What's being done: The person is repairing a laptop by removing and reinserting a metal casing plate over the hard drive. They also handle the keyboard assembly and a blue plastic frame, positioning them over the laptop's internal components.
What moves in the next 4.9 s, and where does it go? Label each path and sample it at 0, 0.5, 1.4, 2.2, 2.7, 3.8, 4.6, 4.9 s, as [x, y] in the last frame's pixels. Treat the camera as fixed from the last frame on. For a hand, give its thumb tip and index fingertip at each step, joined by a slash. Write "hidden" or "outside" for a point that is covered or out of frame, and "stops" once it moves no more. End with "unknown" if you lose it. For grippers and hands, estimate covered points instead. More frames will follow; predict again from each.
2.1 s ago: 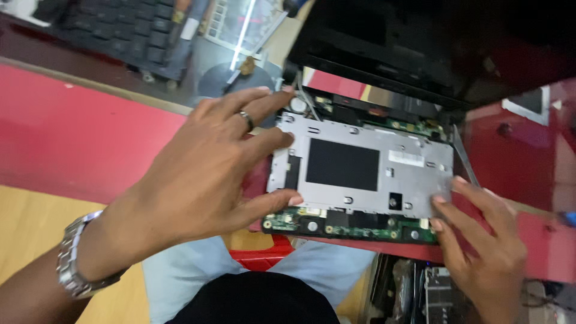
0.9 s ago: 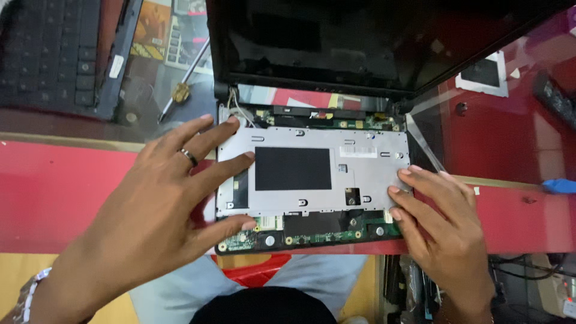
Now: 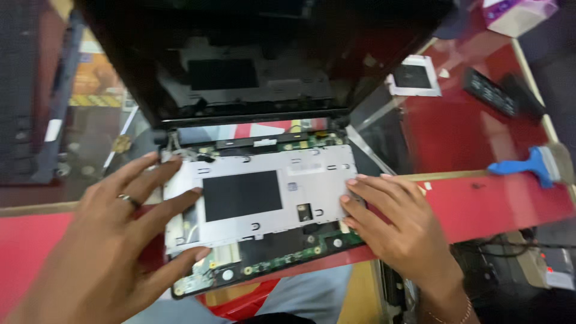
silver metal casing plate: [263, 194] [262, 193] [264, 190] [267, 192] [271, 195] [282, 200] [267, 193] [265, 191]
left hand: [202, 262]/[199, 200] [201, 257]/[195, 187] [203, 252]/[193, 178] [206, 266]/[196, 197] [212, 243]/[205, 174] [246, 215]/[223, 161] [208, 230]/[200, 182] [207, 233]/[195, 180]
right hand: [345, 224]/[343, 206] [348, 219]/[352, 199] [351, 211]/[356, 201] [339, 228]/[321, 176] [333, 231]/[312, 168] [336, 237]/[301, 163] [323, 229]/[292, 176] [321, 229]/[294, 176]

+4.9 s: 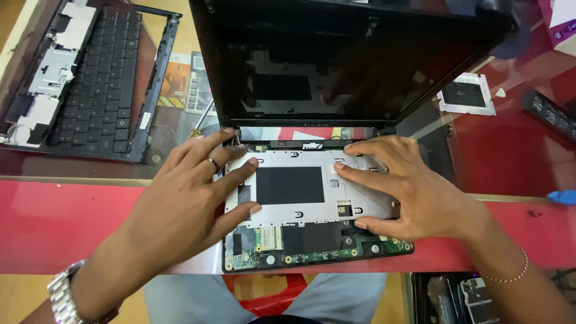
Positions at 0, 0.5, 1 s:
left hand: [259, 215]/[253, 169] [230, 227]/[233, 195] [229, 224]/[230, 194]

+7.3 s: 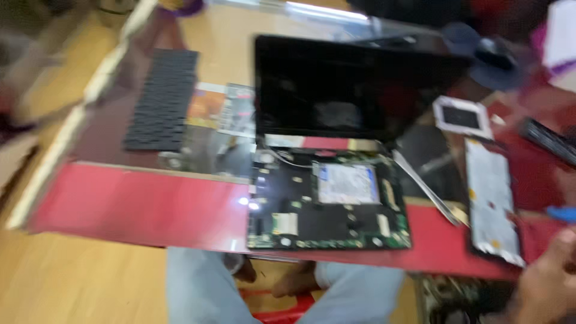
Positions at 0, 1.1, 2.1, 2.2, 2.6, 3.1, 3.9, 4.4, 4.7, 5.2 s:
blue plastic palmrest frame: hidden [357, 211] [330, 198] [328, 200] [322, 196] [326, 194] [341, 203] [431, 171] [455, 163] [515, 160]
black laptop keyboard: [162, 99] [162, 99] [162, 99] [162, 99] [162, 99] [162, 99] [162, 99] [159, 96] [140, 97] [234, 176]
left hand: [60, 56]/[52, 70] [354, 287]/[364, 271] [293, 262]/[256, 197] [289, 267]/[254, 200] [280, 266]/[249, 200] [291, 255]/[253, 196] [173, 168]/[151, 128] [185, 121]/[127, 85] [146, 113]/[106, 81] [204, 245]/[207, 166]
right hand: [575, 238]/[570, 253] [456, 206]/[425, 178] [404, 177]/[408, 156] [402, 177]/[405, 156] [401, 181]/[400, 154] [400, 184]/[402, 158] [432, 201]/[450, 172] [494, 212]/[507, 189] [500, 214]/[515, 194] [515, 222]/[530, 202]

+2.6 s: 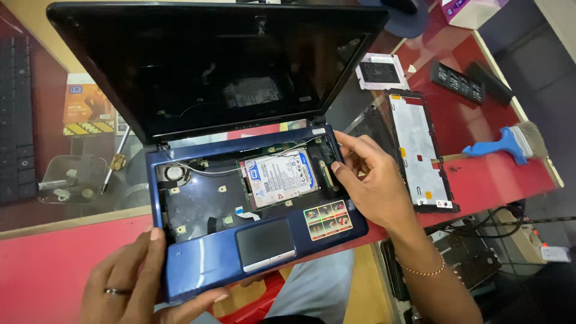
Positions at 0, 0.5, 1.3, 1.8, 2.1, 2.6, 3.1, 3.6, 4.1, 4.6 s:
blue plastic palmrest frame: [254, 207] [257, 204] [278, 207] [364, 146] [386, 133] [437, 120] [296, 206] [303, 217] [320, 214] [313, 222]
black laptop keyboard: [14, 121] [14, 121] [14, 121] outside outside [120, 224] [260, 174] [257, 171] [260, 180] [265, 184]
left hand: [222, 299]/[159, 240] [230, 292]/[157, 242] [2, 246]/outside [28, 151]/outside outside outside/[50, 239] [238, 237]/[243, 159] [246, 224]/[249, 165] [240, 239]/[243, 173] [246, 233]/[252, 175]
right hand: [337, 168]/[331, 136] [336, 169]/[334, 140] [370, 186]/[383, 151] [426, 179]/[434, 152] [431, 179]/[441, 155] [444, 182]/[453, 159] [409, 186]/[421, 158] [410, 193]/[403, 160] [427, 187]/[428, 160] [418, 189]/[420, 158]

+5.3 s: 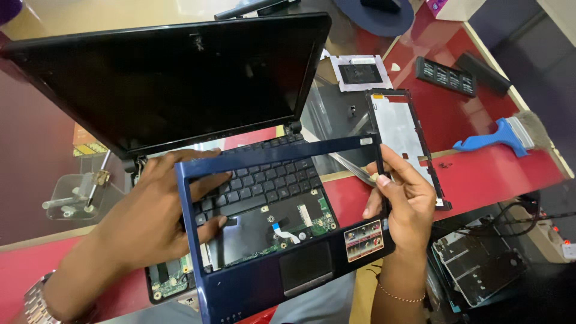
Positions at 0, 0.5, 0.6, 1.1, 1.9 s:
blue plastic palmrest frame: [290, 225] [296, 222] [297, 224] [306, 227] [292, 231]
black laptop keyboard: [241, 184] [238, 192] [238, 191] [234, 193] [237, 209]
left hand: [222, 226]/[226, 180] [223, 228]/[225, 179] [222, 229]/[225, 174] [219, 240]/[217, 191] [225, 253]/[215, 208]

